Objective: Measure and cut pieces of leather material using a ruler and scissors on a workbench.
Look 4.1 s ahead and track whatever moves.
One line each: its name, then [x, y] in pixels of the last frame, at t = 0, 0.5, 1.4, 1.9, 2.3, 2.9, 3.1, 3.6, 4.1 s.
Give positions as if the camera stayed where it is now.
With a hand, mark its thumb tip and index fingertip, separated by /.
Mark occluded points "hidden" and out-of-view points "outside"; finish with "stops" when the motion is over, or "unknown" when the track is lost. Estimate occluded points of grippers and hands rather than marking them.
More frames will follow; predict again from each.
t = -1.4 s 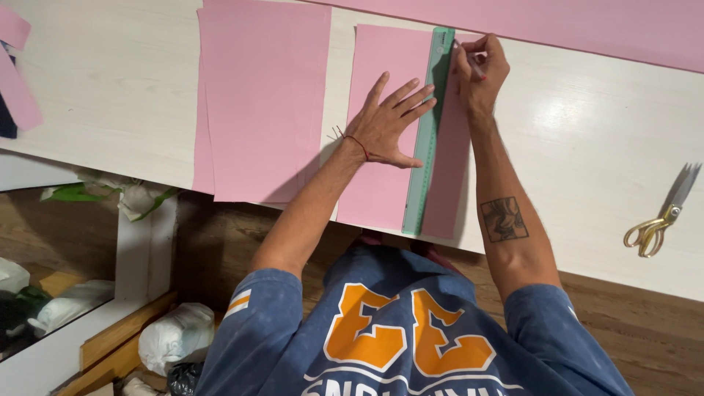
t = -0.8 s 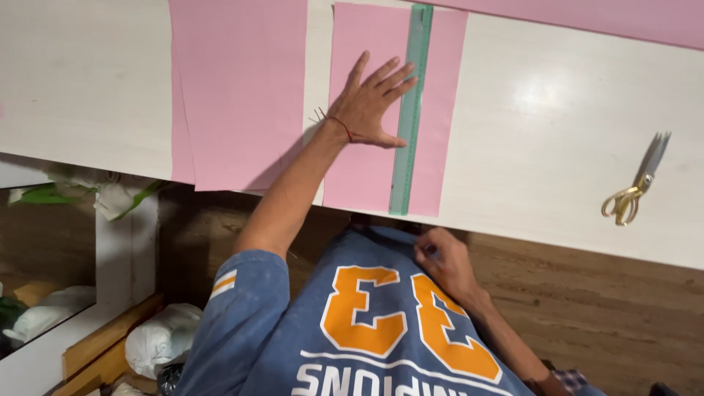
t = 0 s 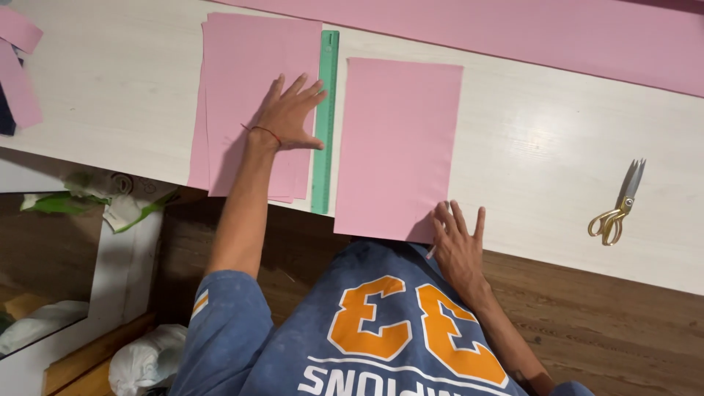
green plastic ruler: [324, 121] [321, 112] [305, 77] [383, 10] [415, 19] [415, 19] hidden hidden hidden
gold-handled scissors: [620, 206] [620, 206] [620, 206] [620, 206] [620, 206] [528, 265] [424, 320] [379, 342] [382, 321]
thin marking pen: [433, 249] [510, 177] [527, 135] outside outside hidden hidden hidden hidden
pink leather rectangle: [398, 150] [398, 150] [398, 150] [398, 150] [398, 150] [398, 150] [359, 215] [355, 230] [367, 240]
left hand: [326, 153]/[325, 93] [339, 126]/[343, 93] [291, 135]/[284, 126] [355, 30]/[360, 14] [393, 47]/[394, 20] [363, 256]/[366, 271] [359, 251]/[356, 249] [387, 252]/[374, 241] [391, 255]/[387, 257]
right hand: [437, 237]/[434, 211] [505, 193]/[513, 170] [523, 134]/[522, 139] [525, 181]/[531, 172] [544, 218]/[560, 214] [499, 251]/[503, 234] [426, 303]/[417, 308] [394, 323]/[389, 334] [384, 304]/[379, 306]

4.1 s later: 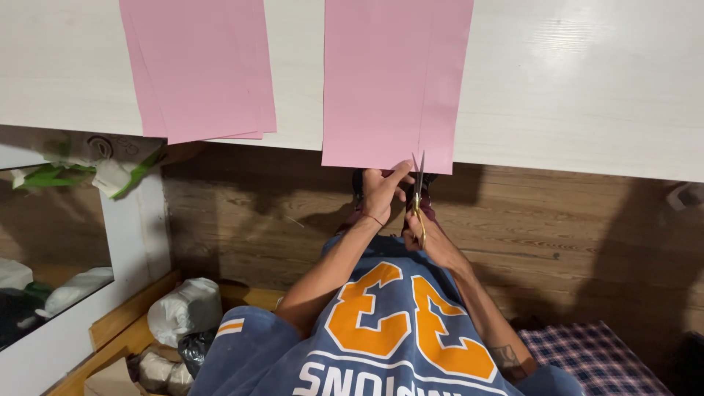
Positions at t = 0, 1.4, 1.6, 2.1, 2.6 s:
pink leather rectangle: [395, 68] [384, 84] [385, 84] [392, 87] [402, 86]
left hand: [411, 163]/[407, 168] [412, 172]/[398, 162] [411, 172]/[398, 164] [416, 179]/[404, 173] [415, 181]/[407, 187]
right hand: [407, 219]/[400, 225] [409, 217]/[405, 228] [405, 220]/[404, 230] [412, 210]/[409, 224] [414, 207]/[412, 221]

